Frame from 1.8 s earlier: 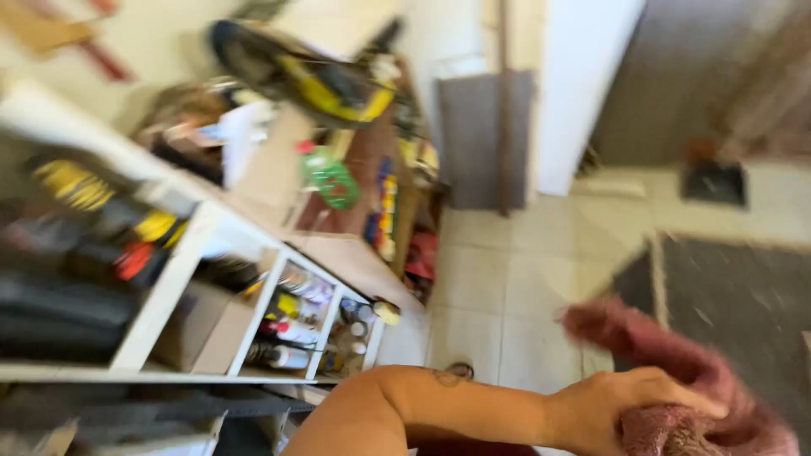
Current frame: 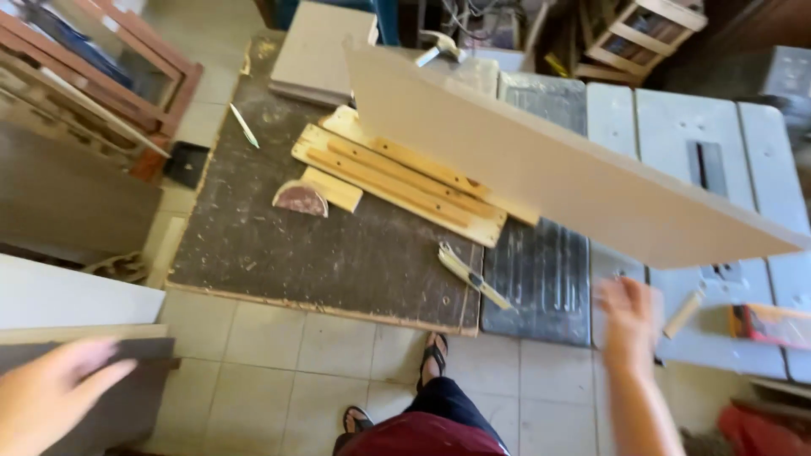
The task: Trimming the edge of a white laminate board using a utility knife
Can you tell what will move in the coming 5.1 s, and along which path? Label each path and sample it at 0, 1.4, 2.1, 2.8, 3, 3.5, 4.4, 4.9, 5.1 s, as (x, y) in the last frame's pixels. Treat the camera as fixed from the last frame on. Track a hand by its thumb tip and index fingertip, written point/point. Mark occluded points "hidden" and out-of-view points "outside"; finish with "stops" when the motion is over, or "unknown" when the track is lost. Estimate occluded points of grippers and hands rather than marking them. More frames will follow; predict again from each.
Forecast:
white laminate board: (558, 171) (377, 240) (335, 314) (399, 308) (422, 303) (438, 325) (254, 231) (259, 233) (250, 228)
utility knife: (473, 276) (473, 276) (473, 276) (473, 276) (473, 276) (464, 228) (214, 276) (242, 278) (255, 280)
left hand: (129, 366)/(116, 342) (232, 132)/(231, 147) (219, 244)/(202, 260) (267, 232)/(255, 219) (405, 234)/(405, 227) (432, 234)/(435, 227) (206, 300)/(207, 280) (237, 302)/(237, 257) (247, 303)/(250, 259)

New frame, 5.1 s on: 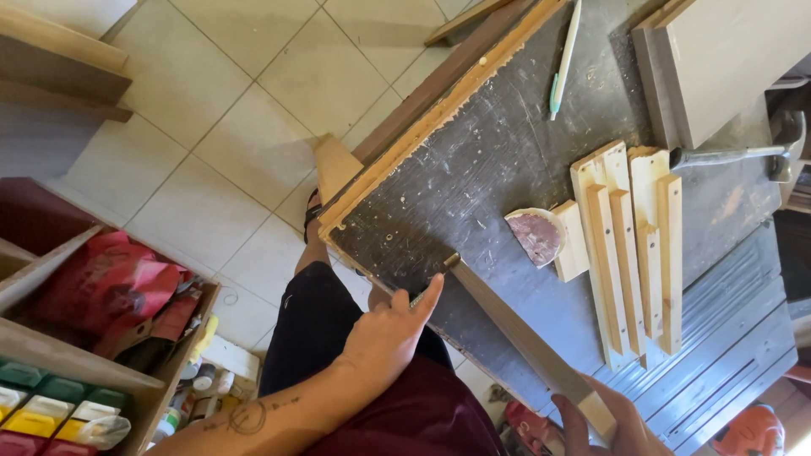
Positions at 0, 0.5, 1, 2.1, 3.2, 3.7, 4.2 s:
white laminate board: (532, 348) (526, 346) (527, 349) (525, 349) (539, 349) (622, 390) outside
utility knife: (418, 296) (414, 304) (403, 311) (413, 306) (380, 284) (466, 314) (434, 305)
left hand: (399, 324)/(436, 280) (396, 334)/(433, 286) (381, 338)/(421, 291) (395, 330)/(435, 283) (385, 313)/(372, 309) (494, 347)/(487, 328) (467, 321)/(464, 324)
right hand: (565, 390)/(579, 377) (548, 360)/(558, 344) (509, 312)/(516, 302) (558, 406)/(566, 380) (607, 453)/(610, 437) unknown

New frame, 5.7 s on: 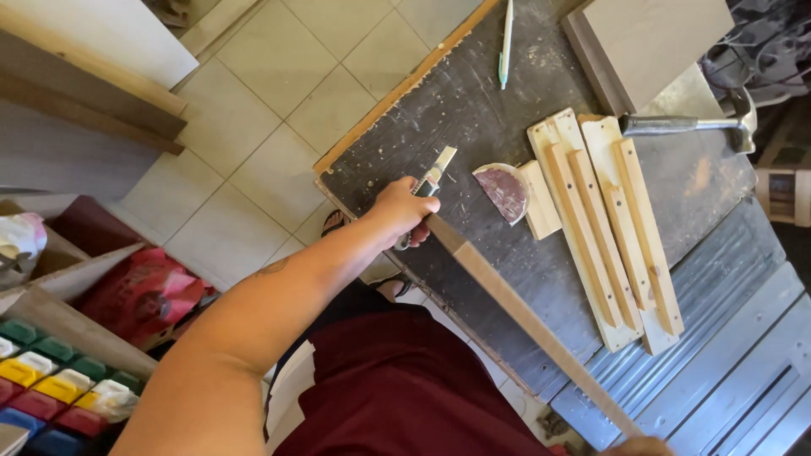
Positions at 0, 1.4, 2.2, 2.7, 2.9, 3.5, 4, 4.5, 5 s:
white laminate board: (520, 310) (503, 277) (503, 272) (500, 274) (501, 273) (495, 267) (512, 279) (568, 288) (452, 266)
utility knife: (428, 187) (394, 231) (391, 223) (397, 231) (396, 233) (383, 231) (406, 198) (406, 162) (278, 161)
left hand: (434, 206)/(422, 191) (384, 254)/(393, 221) (374, 250)/(386, 216) (380, 256)/(391, 222) (378, 261)/(389, 227) (367, 254)/(375, 227) (413, 215)/(412, 183) (423, 182)/(411, 176) (301, 168)/(284, 171)

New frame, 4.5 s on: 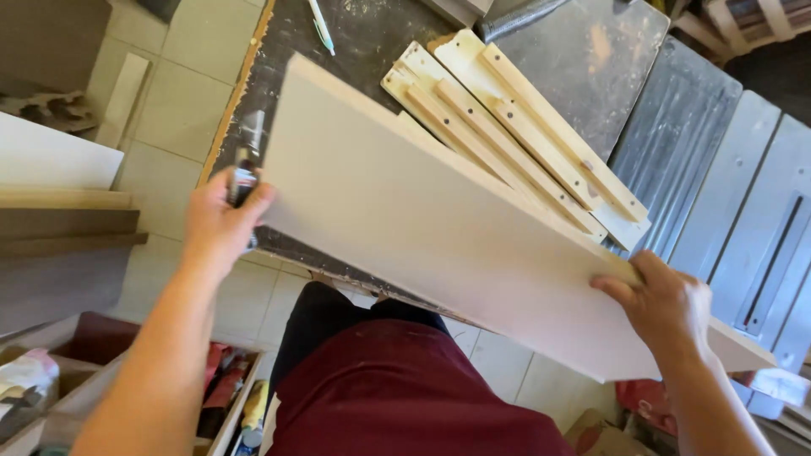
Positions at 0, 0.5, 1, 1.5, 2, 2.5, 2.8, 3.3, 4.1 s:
white laminate board: (469, 234) (368, 255) (352, 250) (406, 240) (367, 224) (364, 226) (363, 225) (361, 222) (372, 234)
utility knife: (245, 180) (140, 228) (152, 208) (82, 167) (119, 224) (140, 218) (152, 220) (171, 229) (258, 273)
left hand: (271, 191)/(264, 190) (166, 226)/(157, 234) (181, 208)/(164, 220) (101, 160)/(97, 166) (122, 226)/(90, 249) (140, 220)/(112, 240) (146, 224)/(135, 238) (166, 235)/(151, 248) (255, 278)/(245, 285)
right hand: (590, 284)/(641, 293) (441, 240)/(470, 249) (431, 237)/(460, 234) (390, 315)/(376, 266) (366, 268)/(349, 212) (371, 260)/(361, 215) (371, 261)/(362, 215) (370, 262)/(359, 215) (367, 260)/(355, 212)

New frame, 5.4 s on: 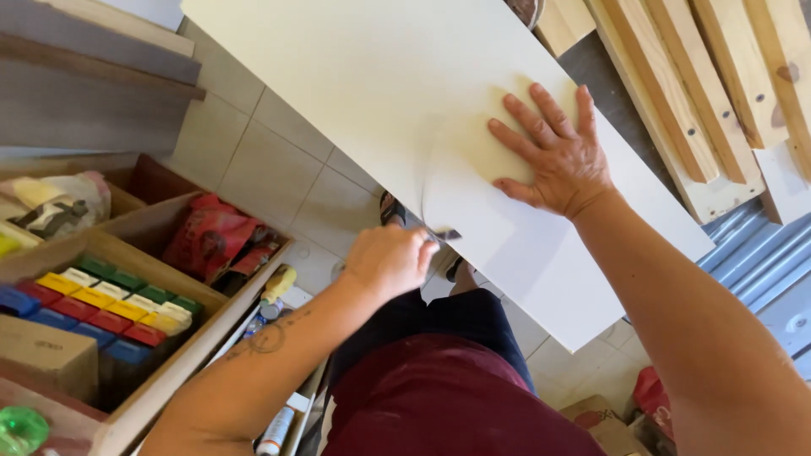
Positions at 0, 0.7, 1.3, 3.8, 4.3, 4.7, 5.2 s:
white laminate board: (456, 127) (512, 178) (516, 187) hidden hidden hidden (504, 207)
utility knife: (436, 238) (491, 286) (496, 299) (567, 355) (574, 357) (571, 385) (445, 340)
thin strip of edge banding: (424, 171) (424, 171) (424, 171) (424, 171) (424, 171) (424, 171) (506, 189)
left hand: (430, 240)/(419, 246) (494, 296)/(473, 303) (492, 302)/(474, 314) (576, 362)/(562, 363) (581, 365)/(567, 367) (587, 389)/(568, 387) (467, 330)/(456, 322)

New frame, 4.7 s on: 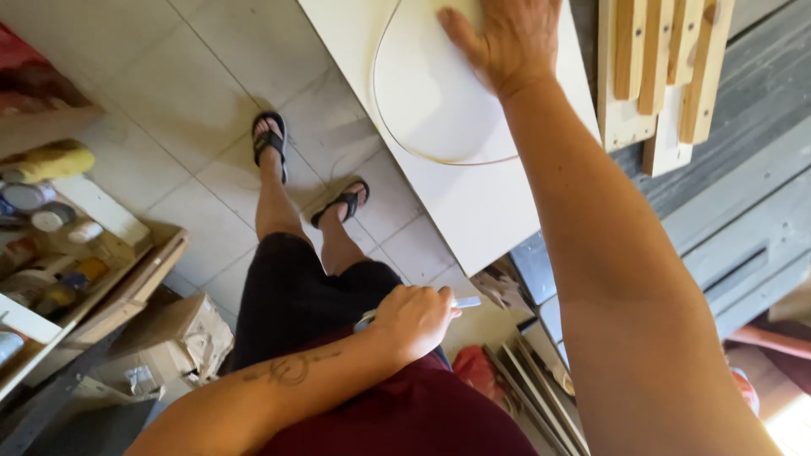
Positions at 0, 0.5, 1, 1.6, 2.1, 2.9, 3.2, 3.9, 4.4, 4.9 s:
white laminate board: hidden (447, 40) (448, 25) (445, 37) (442, 36) outside outside outside outside outside
utility knife: (444, 305) (317, 216) (289, 170) (385, 202) (415, 196) (400, 162) (390, 166) (401, 176) stops
thin strip of edge banding: (387, 127) (416, 95) hidden hidden hidden hidden hidden hidden hidden hidden
left hand: (460, 309)/(439, 309) (351, 203)/(336, 199) (318, 170)/(307, 164) (386, 211)/(369, 216) (414, 210)/(398, 211) (380, 172)/(417, 184) (368, 163)/(414, 189) (378, 167)/(421, 191) (380, 173)/(425, 196) (375, 173)/(418, 191)

